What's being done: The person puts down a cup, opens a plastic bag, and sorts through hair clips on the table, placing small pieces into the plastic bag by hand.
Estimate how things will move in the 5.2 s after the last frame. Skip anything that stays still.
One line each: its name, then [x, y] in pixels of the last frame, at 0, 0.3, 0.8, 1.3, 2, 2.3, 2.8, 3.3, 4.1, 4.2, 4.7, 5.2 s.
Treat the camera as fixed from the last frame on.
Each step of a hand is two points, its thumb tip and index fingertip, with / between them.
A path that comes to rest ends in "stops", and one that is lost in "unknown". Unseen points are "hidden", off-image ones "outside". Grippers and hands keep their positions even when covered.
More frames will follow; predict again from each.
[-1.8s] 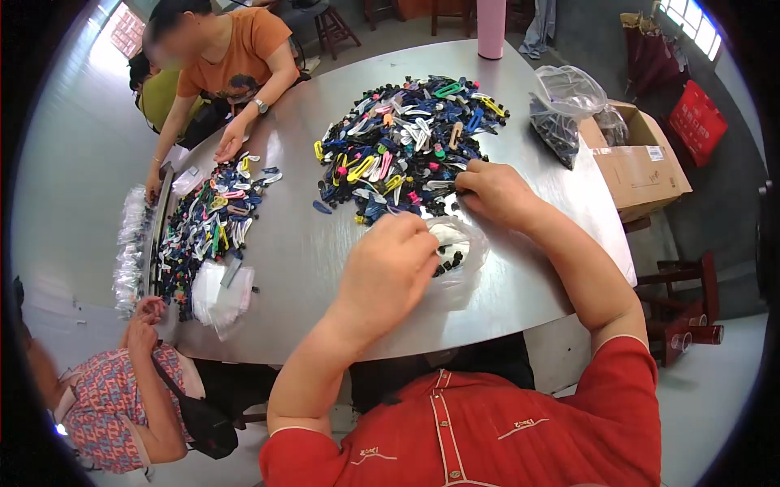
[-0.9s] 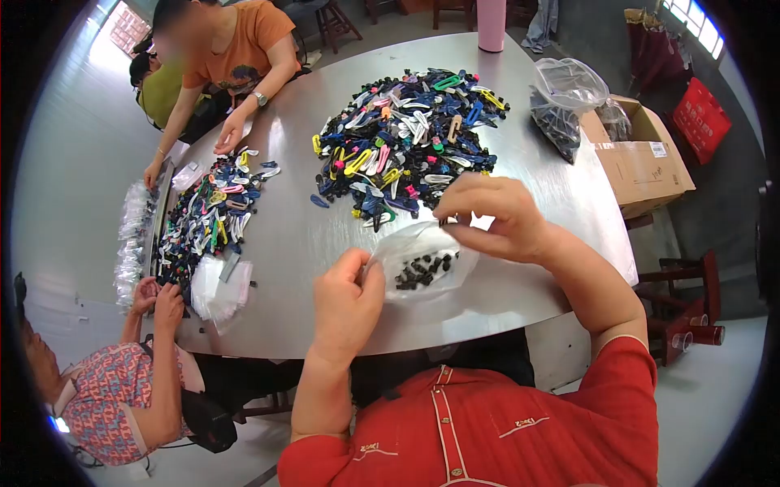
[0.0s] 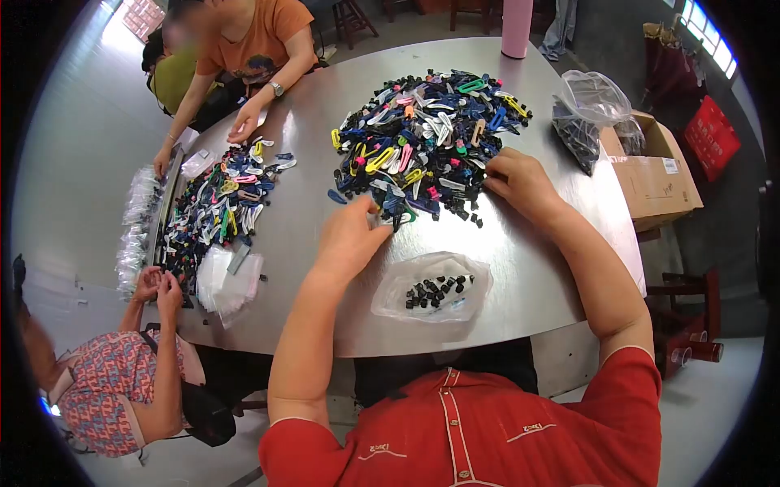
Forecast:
left hand: [384, 226]/[374, 216] [391, 209]/[387, 194] [392, 202]/[389, 185] [421, 225]/[423, 219] [411, 220]/[397, 216] [408, 222]/[396, 219] [412, 304]/[411, 291] [353, 197]/[344, 184] [401, 210]/[391, 181] [413, 232]/[398, 187] [450, 185]/[445, 152] [452, 196]/[455, 160]
right hand: [489, 181]/[492, 172] [481, 178]/[483, 169] [448, 271]/[441, 253] [487, 217]/[486, 206] [476, 217]/[477, 202] [473, 218]/[471, 208] [473, 216]/[470, 208] [472, 215]/[472, 209] [474, 216]/[472, 209] [472, 216]/[471, 209] [488, 194]/[483, 191] [488, 177]/[483, 166]

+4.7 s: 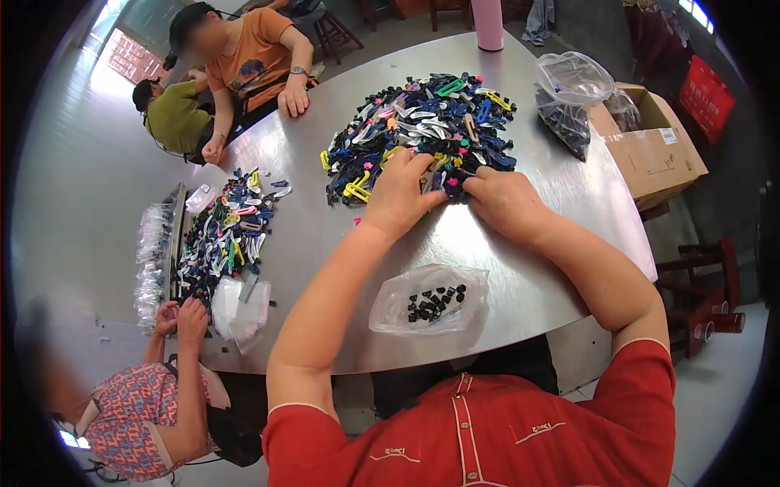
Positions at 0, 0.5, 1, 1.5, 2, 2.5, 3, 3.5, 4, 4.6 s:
left hand: [438, 194]/[429, 160] [440, 205]/[438, 168] [423, 181]/[418, 169] [412, 232]/[409, 208] [462, 238]/[472, 195] [436, 173]/[434, 141] [396, 229]/[391, 218] [423, 225]/[424, 218] [402, 268]/[389, 255] [414, 220]/[415, 214]
right hand: [477, 197]/[473, 195] [476, 179]/[469, 169] [487, 174]/[481, 162] [466, 194]/[460, 185] [494, 132]/[496, 129] [492, 137]/[495, 140] [457, 262]/[457, 247] [510, 162]/[515, 158] [498, 174]/[506, 169] [473, 230]/[459, 217]

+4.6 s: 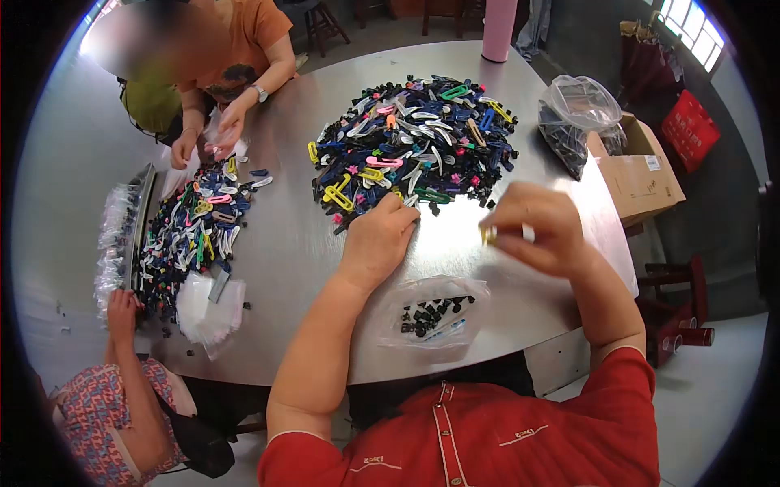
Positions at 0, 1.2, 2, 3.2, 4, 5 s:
small yellow flower clip: [486, 235] [430, 325] stops
small pink flower clip: [338, 219] [338, 219] [338, 219] [330, 214] [439, 320] [438, 314]
left hand: [412, 225]/[415, 219] [346, 230]/[341, 222] [426, 310]/[418, 286] [335, 217]/[331, 212] [439, 331]/[441, 322] [470, 215]/[476, 203]
right hand: [492, 242]/[482, 228] [487, 204]/[491, 198] [487, 204]/[493, 197] [461, 312]/[452, 304] [507, 162]/[511, 159] [490, 179]/[484, 174]

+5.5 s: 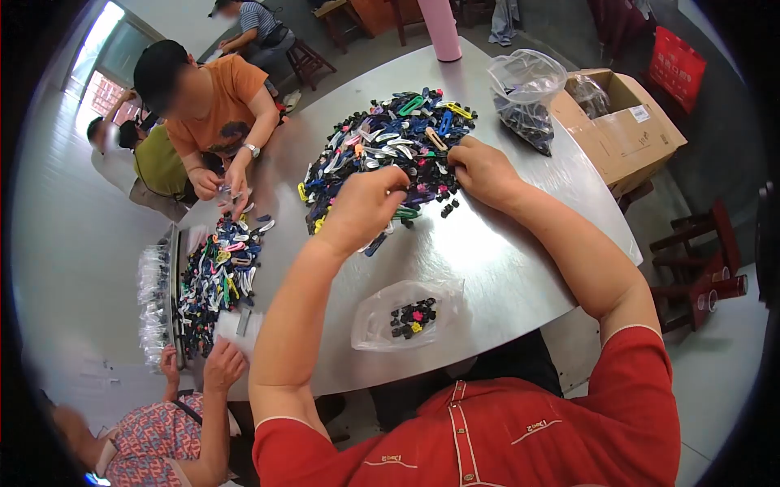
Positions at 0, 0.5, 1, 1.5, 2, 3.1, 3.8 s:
left hand: [404, 197]/[406, 186] [359, 196]/[358, 184] [352, 294]/[350, 284] [308, 227]/[307, 224] [335, 244]/[333, 240] [308, 247]/[306, 248] [401, 232]/[404, 224]
right hand: [460, 166]/[455, 163] [441, 218]/[441, 205] [443, 217]/[440, 208] [440, 207]/[433, 198] [438, 189]/[430, 179] [444, 206]/[443, 197] [435, 189]/[435, 179]

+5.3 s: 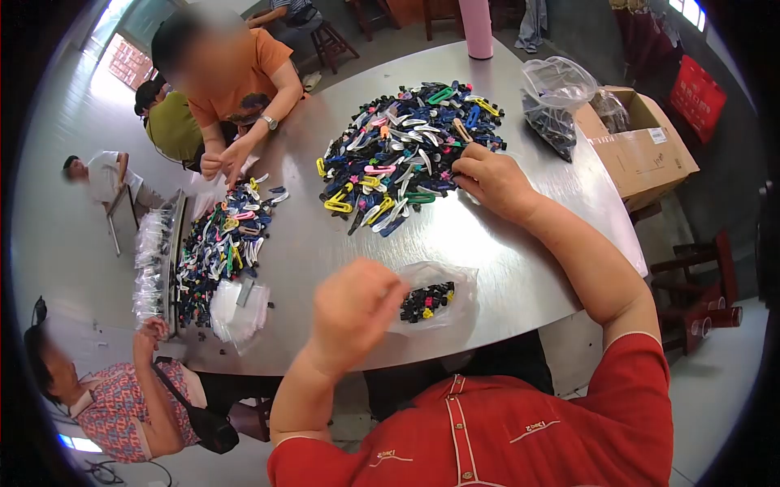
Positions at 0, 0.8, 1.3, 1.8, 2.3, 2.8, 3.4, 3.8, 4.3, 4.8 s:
clear plastic bag of small clips: [430, 298] [430, 298] [412, 302] [425, 294] stops
left hand: [399, 283]/[393, 278] [396, 234]/[387, 227] [368, 244]/[365, 242] [441, 191]/[443, 190] [413, 195]/[410, 188] [409, 273]/[400, 263] [416, 192]/[413, 183] [419, 305]/[415, 296] unknown
right hand: [458, 180]/[458, 172] [461, 180]/[462, 171] [432, 281]/[410, 272] [483, 165]/[475, 151] [462, 198]/[458, 189] [458, 184]/[456, 173] [471, 163]/[471, 154] [468, 160]/[469, 151] [439, 309]/[427, 299] [472, 195]/[471, 183]

